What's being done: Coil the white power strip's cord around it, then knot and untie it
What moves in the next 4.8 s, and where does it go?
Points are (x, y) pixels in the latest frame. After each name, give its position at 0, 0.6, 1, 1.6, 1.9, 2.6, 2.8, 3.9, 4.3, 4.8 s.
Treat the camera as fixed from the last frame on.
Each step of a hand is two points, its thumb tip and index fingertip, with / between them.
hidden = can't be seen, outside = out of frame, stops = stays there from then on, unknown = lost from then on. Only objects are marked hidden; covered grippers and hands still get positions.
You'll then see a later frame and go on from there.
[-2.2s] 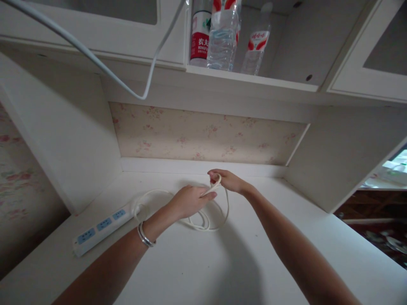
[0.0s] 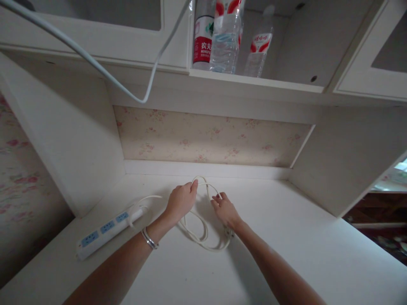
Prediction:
white power strip with cord: (107, 231) (107, 232) (108, 232) (99, 235) (110, 230) (102, 234) stops
left hand: (197, 182)/(194, 194) (209, 191)/(205, 196) (203, 184)/(198, 189) (172, 186)/(166, 195) (173, 182)/(167, 195) (212, 194)/(210, 200) (204, 192)/(203, 200) (196, 181)/(195, 195) (188, 181)/(186, 192) (191, 181)/(189, 192)
right hand: (213, 201)/(210, 201) (207, 190)/(208, 197) (217, 184)/(212, 187) (283, 198)/(292, 209) (278, 184)/(281, 192) (201, 183)/(204, 179) (201, 187)/(200, 184) (209, 176)/(207, 185) (210, 207)/(201, 201) (216, 210)/(201, 203)

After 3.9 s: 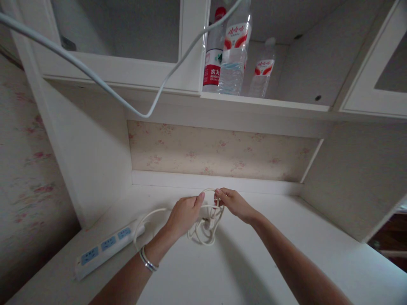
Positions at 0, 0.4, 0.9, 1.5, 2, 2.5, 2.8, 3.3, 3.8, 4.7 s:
white power strip with cord: (109, 248) (110, 247) (112, 248) (116, 251) (111, 251) (102, 253) (103, 255) (100, 258) (103, 257) (105, 255)
left hand: (204, 195)/(203, 211) (196, 195)/(193, 207) (199, 196)/(196, 207) (197, 205)/(196, 219) (182, 210)/(174, 221) (166, 220)/(158, 226) (176, 208)/(175, 217) (198, 216)/(198, 217) (192, 211)/(194, 203) (180, 206)/(173, 215)
right hand: (217, 191)/(215, 200) (219, 225)/(210, 217) (225, 229)/(210, 220) (245, 203)/(238, 204) (284, 203)/(280, 208) (256, 197)/(252, 200) (223, 196)/(221, 206) (196, 190)/(198, 203) (198, 223)/(197, 211) (237, 206)/(237, 211)

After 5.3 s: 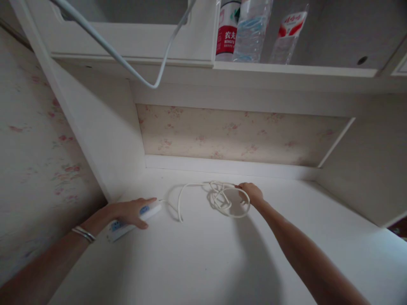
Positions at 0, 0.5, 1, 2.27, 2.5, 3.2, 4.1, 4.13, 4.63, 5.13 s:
white power strip with cord: (134, 219) (140, 190) (143, 187) (142, 191) stops
left hand: (147, 223)/(155, 199) (149, 186)/(142, 181) (148, 185)/(141, 181) (207, 224)/(197, 235) (208, 225)/(198, 235) (207, 227)/(197, 237) stops
right hand: (237, 187)/(239, 190) (226, 184)/(226, 188) (204, 189)/(205, 198) (202, 235)/(211, 249) (203, 234)/(211, 250) (203, 239)/(209, 252) stops

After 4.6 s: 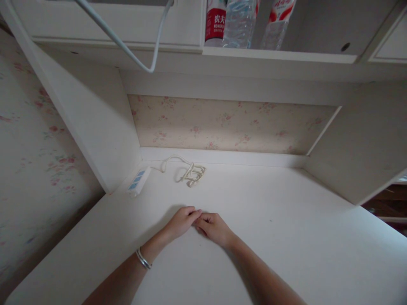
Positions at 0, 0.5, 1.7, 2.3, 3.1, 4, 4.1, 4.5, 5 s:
white power strip with cord: (140, 180) (140, 180) (134, 181) (126, 181) (136, 179) stops
left hand: (202, 211)/(193, 220) (202, 211)/(193, 220) (198, 208)/(191, 216) (199, 211)/(191, 218) (192, 194)/(192, 190) (198, 187)/(200, 185) (197, 192)/(200, 189) (200, 201)/(204, 206) (204, 204)/(209, 207)
right hand: (197, 220)/(204, 232) (197, 221)/(203, 233) (185, 161)/(185, 170) (214, 153)/(212, 162) (216, 239)/(208, 232) (218, 190)/(216, 185) (215, 187)/(209, 188) (225, 189)/(223, 189) (212, 202)/(214, 201)

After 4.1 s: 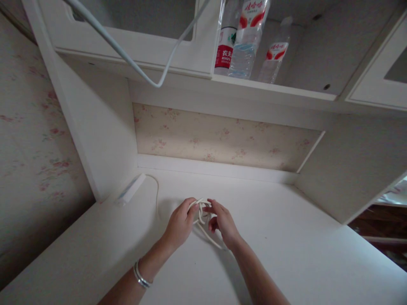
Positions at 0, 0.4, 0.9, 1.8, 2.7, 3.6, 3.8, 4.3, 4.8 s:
white power strip with cord: (132, 188) (134, 189) (135, 189) (134, 191) (135, 192) (135, 190) (137, 191) (139, 192) (141, 192)
left hand: (197, 204)/(199, 202) (200, 214)/(203, 220) (204, 218)/(208, 221) (199, 217)/(196, 225) (193, 212)/(195, 215) (179, 216)/(187, 207) (180, 216)/(186, 212) (186, 210)/(186, 203) (185, 207)/(183, 214)
right hand: (214, 200)/(207, 201) (224, 203)/(221, 203) (211, 217)/(212, 215) (221, 207)/(217, 212) (233, 203)/(228, 208) (224, 215)/(226, 226) (225, 212)/(226, 214) (219, 221)/(223, 220) (222, 224)/(224, 223)

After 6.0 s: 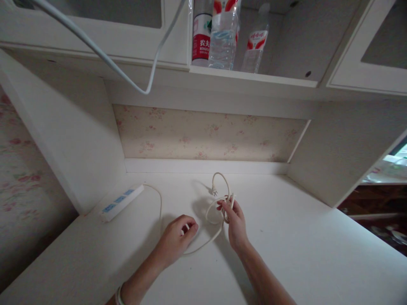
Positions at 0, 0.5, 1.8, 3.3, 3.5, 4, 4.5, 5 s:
left hand: (197, 224)/(198, 229) (201, 230)/(203, 225) (207, 232)/(203, 245) (192, 215)/(195, 222) (190, 213)/(194, 220) (188, 214)/(193, 211) (189, 215)/(187, 215) (184, 217)/(184, 220)
right hand: (224, 202)/(221, 202) (207, 216)/(203, 208) (219, 204)/(213, 204) (244, 197)/(242, 200) (236, 199)/(232, 202) (233, 200)/(229, 201) (222, 204)/(218, 206) (220, 204)/(216, 206)

